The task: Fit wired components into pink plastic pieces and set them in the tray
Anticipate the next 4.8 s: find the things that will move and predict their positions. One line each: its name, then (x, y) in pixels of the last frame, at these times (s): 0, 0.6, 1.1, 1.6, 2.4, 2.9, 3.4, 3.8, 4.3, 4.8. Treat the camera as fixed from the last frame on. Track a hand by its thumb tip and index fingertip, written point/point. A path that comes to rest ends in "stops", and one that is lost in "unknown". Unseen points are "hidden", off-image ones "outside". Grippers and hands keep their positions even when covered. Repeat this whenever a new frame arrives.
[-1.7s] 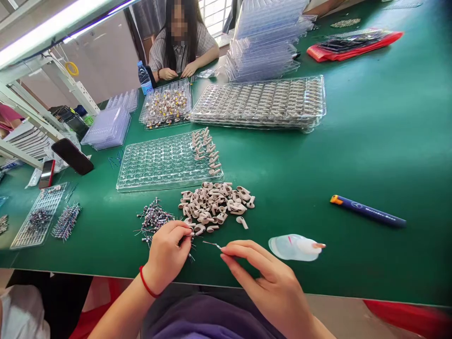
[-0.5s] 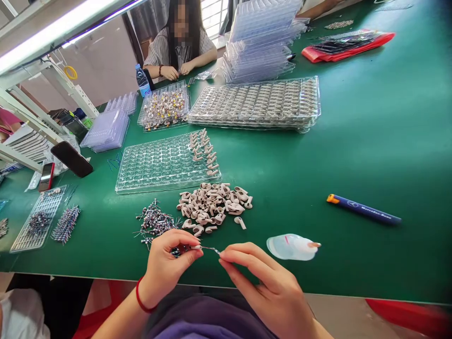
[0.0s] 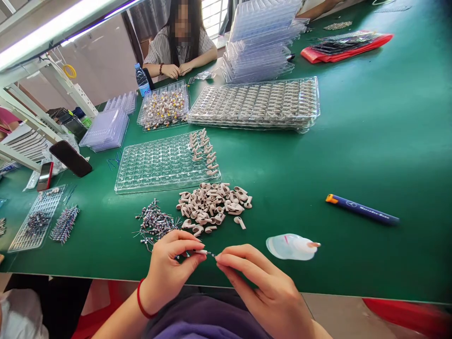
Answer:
pink plastic earbud shell: (201, 252) (208, 257) (208, 265) (208, 266) (213, 272) (217, 279) (220, 286) (220, 286) (221, 290) (222, 291)
small wired component: (211, 254) (215, 259) (221, 265) (222, 268) (224, 274) (227, 281) hidden hidden hidden hidden
left hand: (205, 255)/(208, 250) (210, 261)/(209, 259) (217, 280)/(212, 264) (216, 280)/(211, 265) (220, 284)/(216, 269) (224, 290)/(223, 279) (225, 313)/(223, 285) (228, 292)/(228, 294) (229, 296)/(230, 296) (229, 298)/(231, 292)
right hand: (228, 264)/(216, 264) (232, 263)/(220, 266) (226, 266)/(222, 267) (228, 269)/(225, 271) (227, 277)/(223, 274) (227, 278)/(225, 284) (236, 286)/(228, 289) (238, 289)/(226, 289) (238, 290)/(227, 291) (239, 291)/(227, 293)

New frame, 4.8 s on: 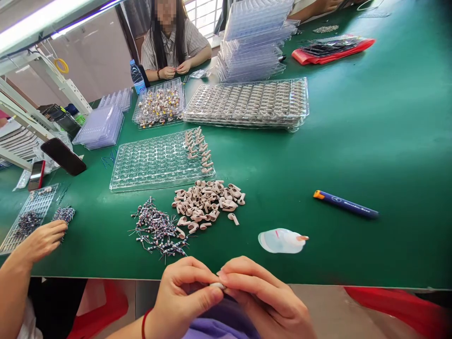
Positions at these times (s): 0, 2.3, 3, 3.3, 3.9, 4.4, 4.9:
pink plastic earbud shell: (217, 286) (204, 271) (204, 271) (204, 271) (206, 295) stops
translucent glue bottle: (281, 241) hidden (263, 306) (262, 306) (270, 245) stops
left hand: (223, 293)/(225, 287) (197, 278)/(203, 271) (197, 276)/(203, 271) (197, 276)/(204, 271) (209, 299)/(212, 296) (211, 296)/(215, 311) (210, 292)/(213, 305)

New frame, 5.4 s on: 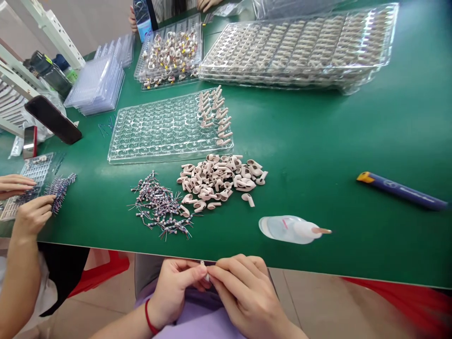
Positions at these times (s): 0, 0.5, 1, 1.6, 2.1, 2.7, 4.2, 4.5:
pink plastic earbud shell: (205, 271) (205, 270) (205, 270) (208, 277) (216, 276) (216, 277) (220, 280) (220, 283)
left hand: (209, 267)/(210, 278) (208, 266)/(209, 280) (210, 265)/(209, 279) (210, 283)/(212, 281) (211, 286)/(218, 278) (211, 288)/(218, 277) (209, 300)/(217, 285) (214, 319)/(221, 294)
right hand: (219, 270)/(209, 276) (219, 269)/(208, 274) (220, 268)/(209, 275) (228, 279)/(219, 282) (232, 280)/(223, 285) (242, 289)/(250, 298) (240, 280)/(242, 293) (234, 279)/(239, 292)

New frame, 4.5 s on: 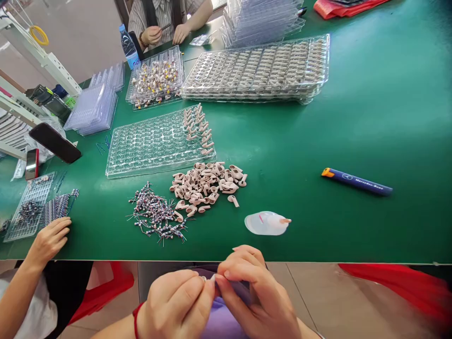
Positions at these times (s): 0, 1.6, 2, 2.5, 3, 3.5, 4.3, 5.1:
pink plastic earbud shell: (212, 279) (185, 184) (188, 141) stops
small wired component: hidden hidden hidden hidden hidden (186, 232) (202, 232) (198, 236)
left hand: (206, 309)/(213, 289) (187, 186)/(188, 186) (187, 143)/(190, 145) (176, 167)/(178, 168) (170, 228)/(174, 228) (179, 224)/(180, 220) (174, 219)/(177, 215) (178, 227)/(181, 221)
right hand: (225, 275)/(228, 285) (309, 235)/(301, 237) (306, 230)/(297, 230) unknown

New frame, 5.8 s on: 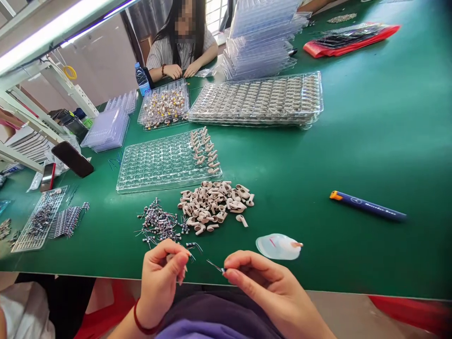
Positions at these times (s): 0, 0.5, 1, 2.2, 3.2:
pink plastic earbud shell: (172, 257) (193, 261) (209, 271) (196, 266) (197, 268)
small wired component: (218, 268) (222, 272) (209, 279) (213, 271) (214, 274)
left hand: (189, 258)/(191, 259) (201, 265)/(207, 256) (214, 283)/(219, 252) (190, 260)/(191, 263) (192, 261)/(191, 265)
right hand: (226, 272)/(226, 273) (237, 277)/(232, 278) (226, 283)/(216, 288) (236, 282)/(223, 283) (238, 288)/(223, 288)

